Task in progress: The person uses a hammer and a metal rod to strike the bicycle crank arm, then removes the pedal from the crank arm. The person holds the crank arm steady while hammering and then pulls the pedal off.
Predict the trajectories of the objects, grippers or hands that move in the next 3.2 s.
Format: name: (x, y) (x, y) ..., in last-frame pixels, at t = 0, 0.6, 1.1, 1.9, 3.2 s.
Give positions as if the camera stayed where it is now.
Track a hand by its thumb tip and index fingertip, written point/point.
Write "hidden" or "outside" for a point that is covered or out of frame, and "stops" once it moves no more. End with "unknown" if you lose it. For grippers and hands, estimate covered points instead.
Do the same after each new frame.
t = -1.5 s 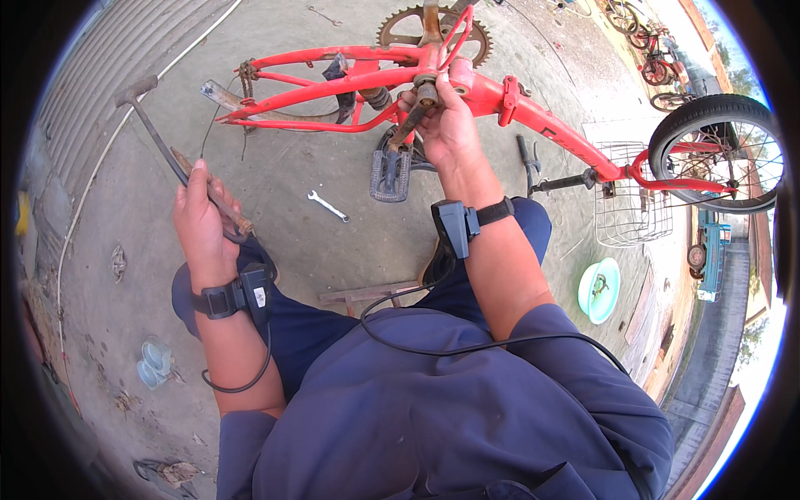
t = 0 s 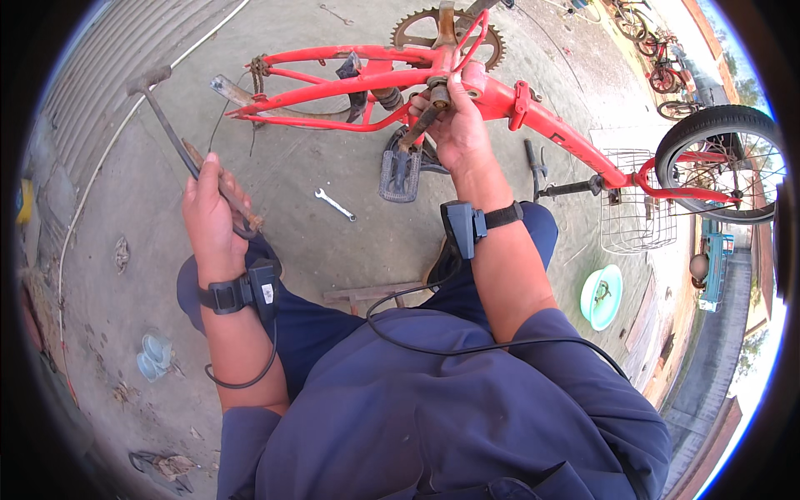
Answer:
metal-handled hammer: (174, 137) (176, 138) (178, 137) (179, 135) (225, 133)
rusty metal rod: (226, 187) (226, 187) (227, 188) (228, 187) (272, 220)
left hand: (211, 154)/(218, 174) (211, 155)/(218, 175) (212, 154)/(218, 176) (214, 155)/(220, 177) (262, 174)/(260, 192)
right hand: (455, 78)/(427, 85) (458, 79)/(427, 85) (459, 77)/(429, 82) (456, 75)/(428, 86) (493, 128)/(453, 135)

